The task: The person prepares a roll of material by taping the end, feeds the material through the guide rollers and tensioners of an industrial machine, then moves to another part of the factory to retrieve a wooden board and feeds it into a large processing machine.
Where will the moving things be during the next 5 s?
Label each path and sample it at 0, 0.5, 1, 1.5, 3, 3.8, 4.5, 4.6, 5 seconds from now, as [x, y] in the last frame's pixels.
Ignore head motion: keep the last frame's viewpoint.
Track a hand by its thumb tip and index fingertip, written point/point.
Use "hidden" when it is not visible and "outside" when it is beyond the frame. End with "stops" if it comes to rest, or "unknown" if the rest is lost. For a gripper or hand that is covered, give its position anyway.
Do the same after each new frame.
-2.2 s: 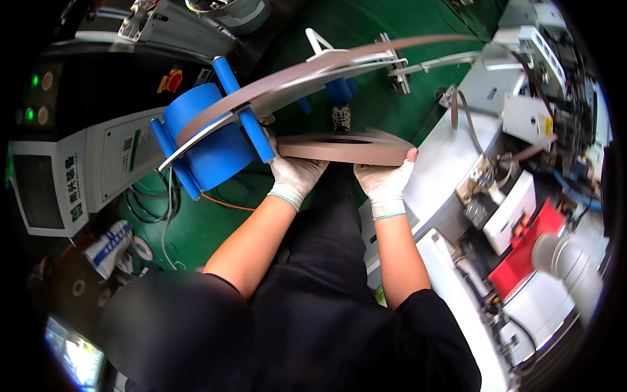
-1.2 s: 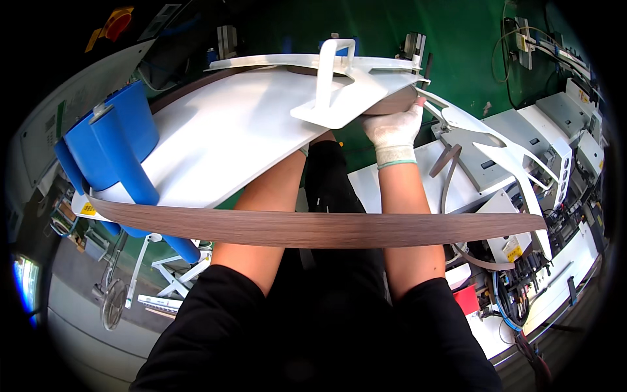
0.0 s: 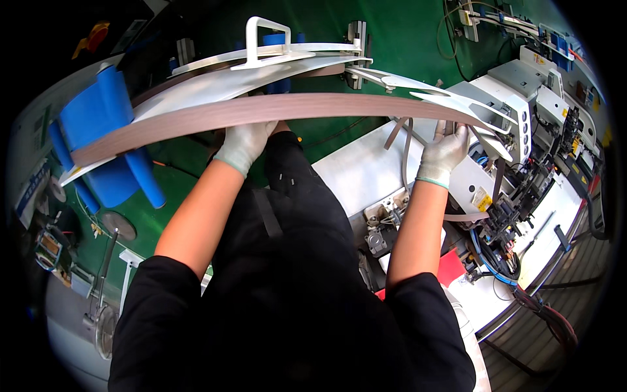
roll of brown edge banding: [323, 71] [324, 71] [324, 71] [325, 71] [326, 77] [287, 105] [217, 125] [229, 115] hidden
white hinged reel guard: [446, 100] [450, 108] [378, 100] [292, 101] stops
left hand: [245, 93]/[265, 93] [252, 146]/[268, 136] [256, 113]/[266, 105] [180, 104]/[189, 100] [242, 100]/[239, 91] [187, 100]/[170, 80] [202, 116]/[193, 103] [188, 114]/[183, 101] [151, 115]/[154, 100]
right hand: [465, 123]/[465, 114] [449, 121]/[458, 113] [285, 112]/[284, 94] [304, 185]/[306, 172] [361, 81]/[357, 76] [369, 75]/[329, 43] [228, 126]/[230, 106] [229, 126]/[228, 103] [186, 115]/[189, 99]

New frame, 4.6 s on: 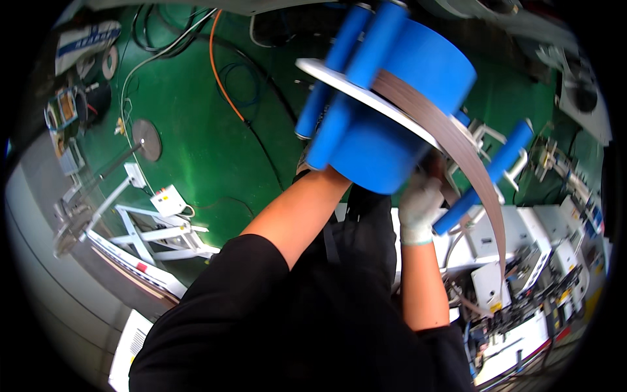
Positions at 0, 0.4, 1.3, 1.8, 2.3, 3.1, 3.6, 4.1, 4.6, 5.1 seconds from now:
roll of brown edge banding: [434, 165] hidden hidden hidden hidden [334, 88] [338, 122] [345, 243] hidden [489, 312]
left hand: [397, 131]/[390, 111] [345, 90]/[355, 80] [353, 89]/[351, 89] [361, 89]/[355, 88] [359, 95]/[354, 93] [300, 111]/[302, 90] [361, 169]/[355, 102] [351, 142]/[348, 97] [345, 132]/[329, 87] [331, 106]/[318, 73]
right hand: [424, 170]/[430, 150] [390, 127]/[392, 113] [360, 99]/[363, 94] [364, 103]/[366, 99] [369, 110]/[371, 107] [365, 106]/[367, 106] [379, 151]/[377, 154] [368, 132]/[388, 117] [517, 238]/[503, 233] [515, 318]/[514, 316]

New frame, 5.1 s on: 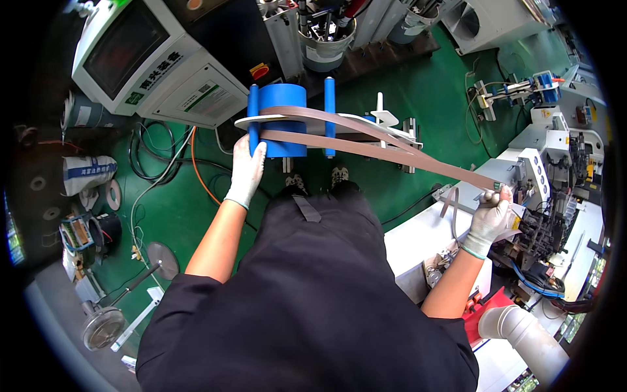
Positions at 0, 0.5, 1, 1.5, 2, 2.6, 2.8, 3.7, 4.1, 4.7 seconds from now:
roll of brown edge banding: [377, 152] [379, 185] [346, 175] [340, 179] stops
loose brown edge banding strip: [455, 220] [455, 220] [455, 220] [455, 220] [455, 220] [455, 220] [455, 220] [455, 220] [472, 222] [382, 261]
left hand: [263, 145]/[252, 134] [246, 147]/[239, 136] [243, 152]/[240, 129] [241, 156]/[236, 136] [242, 160]/[238, 134] [227, 162]/[230, 134] [221, 163]/[222, 135] [220, 147]/[228, 120] [216, 144]/[216, 120] [232, 141]/[221, 131]
right hand: [506, 187]/[503, 187] [511, 233]/[507, 231] [453, 199]/[454, 199] [404, 164]/[400, 160] [364, 161]/[362, 162] [353, 169]/[350, 172] [345, 177]/[344, 182] [482, 239]/[486, 244] [457, 213]/[457, 211] [341, 259]/[342, 255]

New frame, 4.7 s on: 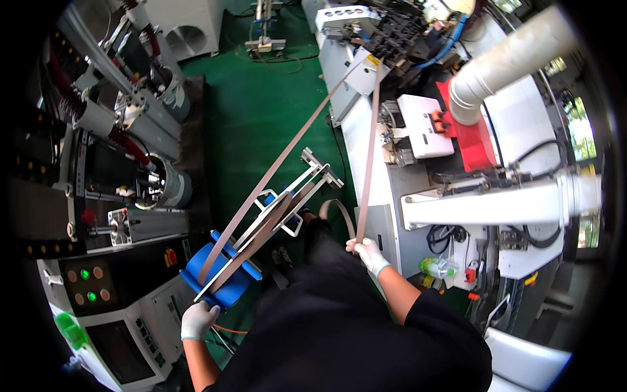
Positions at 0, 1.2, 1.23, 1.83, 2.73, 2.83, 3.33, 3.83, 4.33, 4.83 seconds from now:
loose brown edge banding strip: [363, 211] [340, 336] [343, 338] [325, 271] hidden hidden hidden hidden hidden hidden
left hand: [216, 306]/[207, 310] [334, 369]/[331, 372] [336, 371]/[332, 374] [300, 309]/[296, 309] [399, 382]/[396, 377] [409, 379]/[407, 374] [453, 353]/[449, 349] [455, 338]/[451, 333] [460, 334]/[457, 332] [477, 308]/[474, 306]
right hand: [352, 245]/[348, 243] [317, 387]/[314, 383] [317, 389]/[314, 385] outside/[324, 390] outside outside [460, 385]/[463, 386] [460, 387]/[461, 388] [467, 382]/[468, 385] [452, 391]/outside

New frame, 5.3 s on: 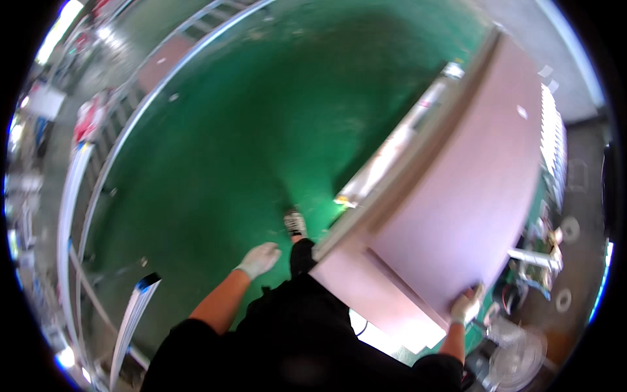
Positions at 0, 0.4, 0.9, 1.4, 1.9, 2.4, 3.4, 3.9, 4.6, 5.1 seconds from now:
left hand: [278, 251]/[275, 246] [183, 203]/[186, 204] [103, 162]/[102, 168] [84, 175]/[77, 190] [79, 204]/[76, 218] [76, 230]/[76, 243] [74, 290]/[77, 299] [75, 308]/[79, 315] [80, 333]/[84, 338] [80, 339]/[84, 343]
right hand: [472, 294]/[482, 285] [448, 184]/[456, 187] [234, 88]/[238, 90] [190, 50]/[189, 50] [98, 105]/[100, 105] [101, 128]/[104, 126] [73, 220]/[75, 218] [68, 267]/[69, 266] [74, 275]/[75, 272] [69, 309]/[70, 309]

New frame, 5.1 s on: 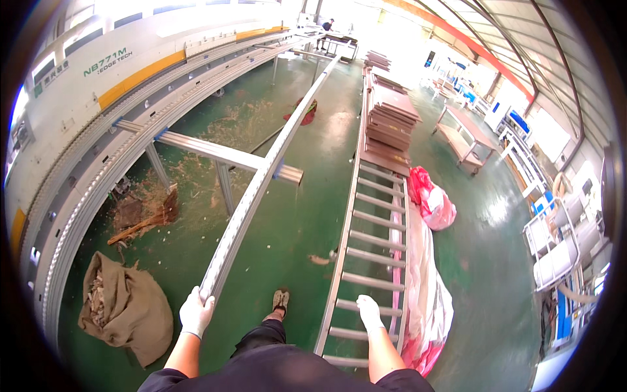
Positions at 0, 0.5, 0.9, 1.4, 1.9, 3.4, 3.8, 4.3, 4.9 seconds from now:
left hand: [213, 299]/[195, 287] [277, 165]/[265, 155] [286, 139]/[275, 132] [307, 105]/[298, 103] [338, 102]/[334, 98] [373, 94]/[372, 92] [375, 96]/[370, 97] [374, 91]/[370, 93] [392, 99]/[391, 106]
right hand: [360, 299]/[358, 298] [362, 307]/[361, 311] [373, 214]/[375, 220] [368, 156]/[370, 161] [378, 149]/[379, 155] [377, 122]/[382, 131] [385, 122]/[387, 132] [377, 116]/[377, 123] [360, 107]/[357, 116]

